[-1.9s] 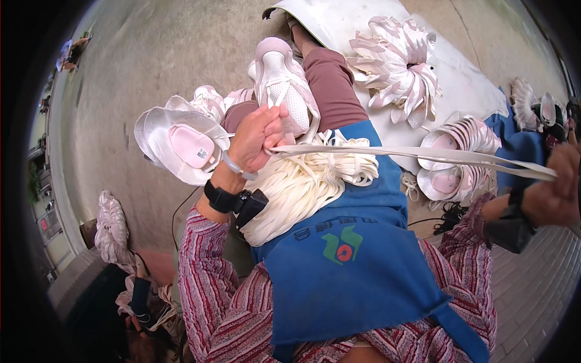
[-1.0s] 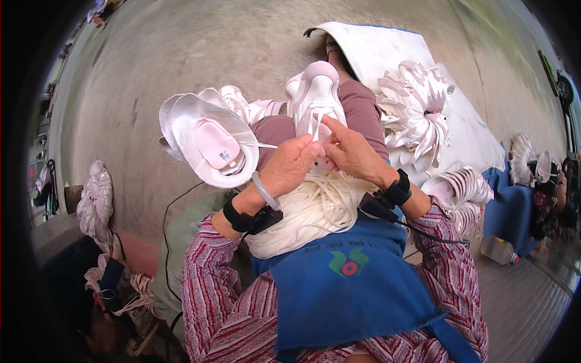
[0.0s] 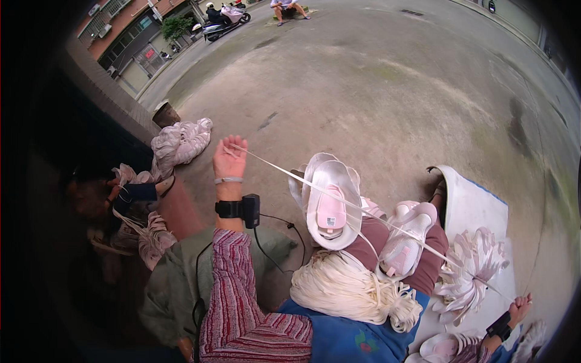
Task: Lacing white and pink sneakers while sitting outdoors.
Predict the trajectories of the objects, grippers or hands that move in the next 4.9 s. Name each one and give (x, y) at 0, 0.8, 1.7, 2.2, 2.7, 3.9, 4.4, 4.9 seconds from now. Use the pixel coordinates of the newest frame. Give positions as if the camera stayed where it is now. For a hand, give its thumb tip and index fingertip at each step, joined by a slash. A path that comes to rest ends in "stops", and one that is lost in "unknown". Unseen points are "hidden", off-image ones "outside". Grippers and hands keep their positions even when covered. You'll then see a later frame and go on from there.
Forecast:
flat white shoelace: (399, 231) (411, 234) stops
left hand: (219, 139)/(225, 137) (394, 227)/(394, 227) (385, 228)/(390, 226) (386, 232)/(385, 230) (388, 237)/(388, 233) (397, 225)/(394, 224) (399, 227)/(400, 223) (395, 238)/(400, 224)
right hand: (531, 297)/(529, 292) (429, 252)/(426, 247) (437, 261)/(434, 257) (429, 265)/(432, 263) (423, 281)/(425, 276) (429, 246)/(428, 246) (426, 241)/(427, 242) (420, 250)/(431, 243)

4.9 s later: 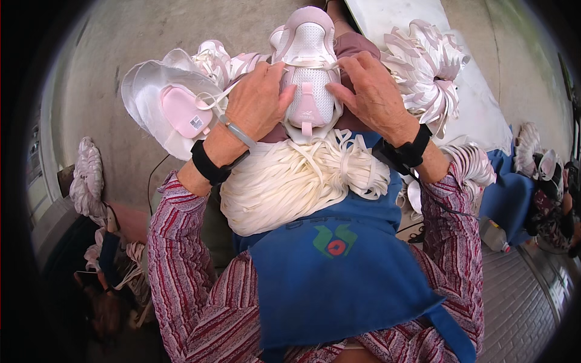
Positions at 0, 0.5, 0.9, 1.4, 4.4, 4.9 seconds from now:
flat white shoelace: (310, 65) (311, 69) (309, 67) (310, 61) (314, 180) (307, 183)
left hand: (289, 89)/(283, 67) (283, 88)/(285, 74) (285, 85)/(291, 77) (313, 93)/(314, 87) (330, 213)/(321, 210) (323, 210)/(316, 207)
right hand: (334, 84)/(345, 67) (340, 90)/(340, 80) (343, 85)/(337, 71) (338, 78)/(332, 69) (532, 279)/(537, 275) (496, 301)/(493, 294)

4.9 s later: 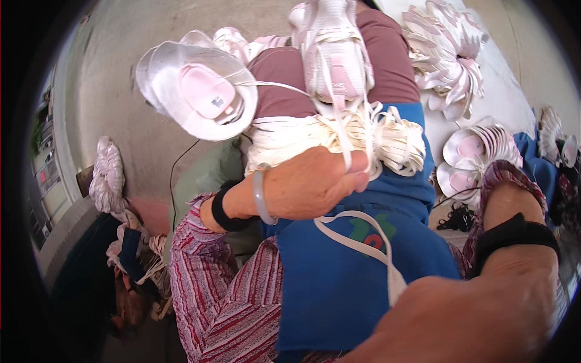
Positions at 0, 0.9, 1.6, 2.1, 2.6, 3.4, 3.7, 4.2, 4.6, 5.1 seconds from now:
flat white shoelace: (346, 150) (353, 142) (333, 93) (327, 55) (331, 71) (326, 57) (335, 59) (329, 59) (346, 75) (350, 67)
left hand: (364, 181)/(355, 179) (375, 175)/(360, 186) (344, 55)/(360, 76) (340, 71)/(337, 90) (326, 82)/(320, 100) (308, 59)/(305, 84) (320, 68)/(321, 86) (333, 76)/(332, 94) (364, 116)/(359, 124) (385, 146)/(376, 146)
right hand: (535, 287)/(535, 279) (379, 97)/(373, 118) (328, 139)/(333, 136) (362, 43)/(362, 37) (367, 59)/(365, 44) (372, 71)/(373, 51) (371, 67)/(374, 55) (359, 69)/(370, 62) (362, 65)/(361, 66) (358, 72)/(345, 79)

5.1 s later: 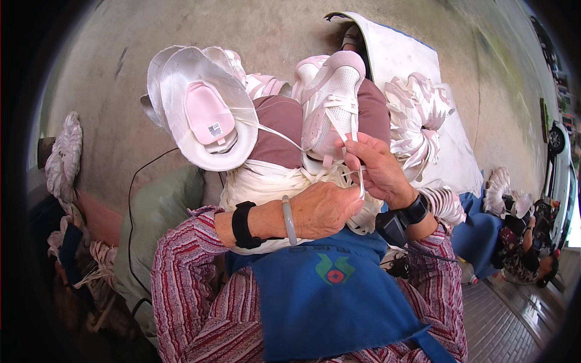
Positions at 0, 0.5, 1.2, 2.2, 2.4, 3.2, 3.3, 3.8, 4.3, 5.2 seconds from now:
flat white shoelace: (343, 136) (328, 138) (327, 123) (332, 109) (328, 110) (335, 112) stops
left hand: (359, 205)/(350, 203) (318, 123)/(323, 123) (315, 136)/(319, 153) (85, 99)/(89, 94) (53, 141)/(57, 129) (308, 122)/(304, 124) (303, 117)/(298, 119) (307, 109)/(303, 117) (306, 110)/(303, 115) (310, 109)/(302, 112)
right hand: (348, 141)/(335, 144) (315, 162)/(305, 168) (352, 160)/(345, 163) (410, 125)/(405, 128) (417, 118)/(409, 117) (364, 160)/(364, 154) (379, 150)/(380, 149) (364, 154)/(365, 150) (374, 134)/(375, 133) (363, 121)/(360, 124)

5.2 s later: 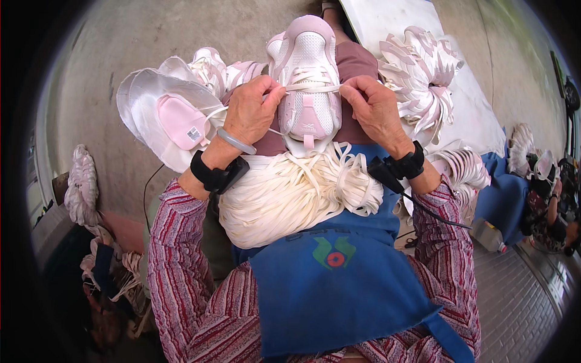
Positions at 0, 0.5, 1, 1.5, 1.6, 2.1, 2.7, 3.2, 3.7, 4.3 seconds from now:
flat white shoelace: (310, 87) (311, 86) (310, 92) (314, 87) (315, 86) (312, 82) (308, 78) (298, 79) (300, 78) (301, 88)
left hand: (282, 89)/(276, 93) (280, 89)/(279, 95) (281, 97)/(278, 102) (292, 94)/(287, 90) (293, 95)/(288, 89) (293, 111)/(284, 92) (281, 104)/(278, 88) (287, 106)/(278, 89) (280, 97)/(276, 89) (304, 149)/(313, 143)
right hand: (345, 89)/(344, 93) (345, 89)/(346, 94) (343, 98)/(345, 102) (333, 111)/(347, 87) (332, 113)/(347, 89) (341, 113)/(343, 102) (338, 107)/(331, 90) (306, 118)/(310, 115) (291, 99)/(298, 96) (338, 165)/(346, 161)

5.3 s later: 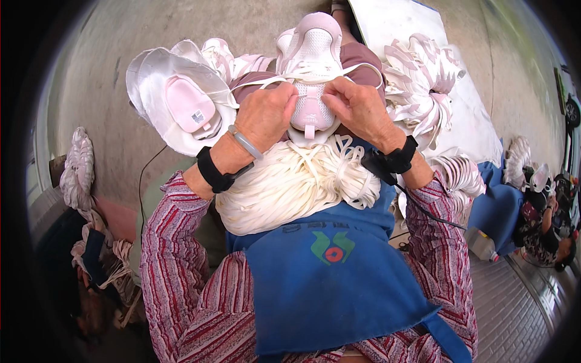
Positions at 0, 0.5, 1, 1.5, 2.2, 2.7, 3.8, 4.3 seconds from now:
white and pink sneaker upper: (314, 74) (314, 72) (317, 75) (319, 75) (318, 61) (314, 71) stops
flat white shoelace: (313, 76) (313, 75) (318, 77) (319, 75) (324, 69) stops
left hand: (295, 98)/(292, 95) (296, 95)/(295, 93) (302, 96)/(304, 88) (303, 95)/(301, 92) (301, 95)/(306, 88) (291, 95)/(290, 91) (293, 97)/(293, 92) (297, 96)/(295, 92)
right hand: (326, 98)/(331, 94) (325, 97)/(329, 93) (327, 97)/(330, 91) (329, 99)/(331, 91) (326, 103)/(322, 89) (313, 99)/(316, 92) (315, 99)/(322, 94) (315, 100)/(322, 96)

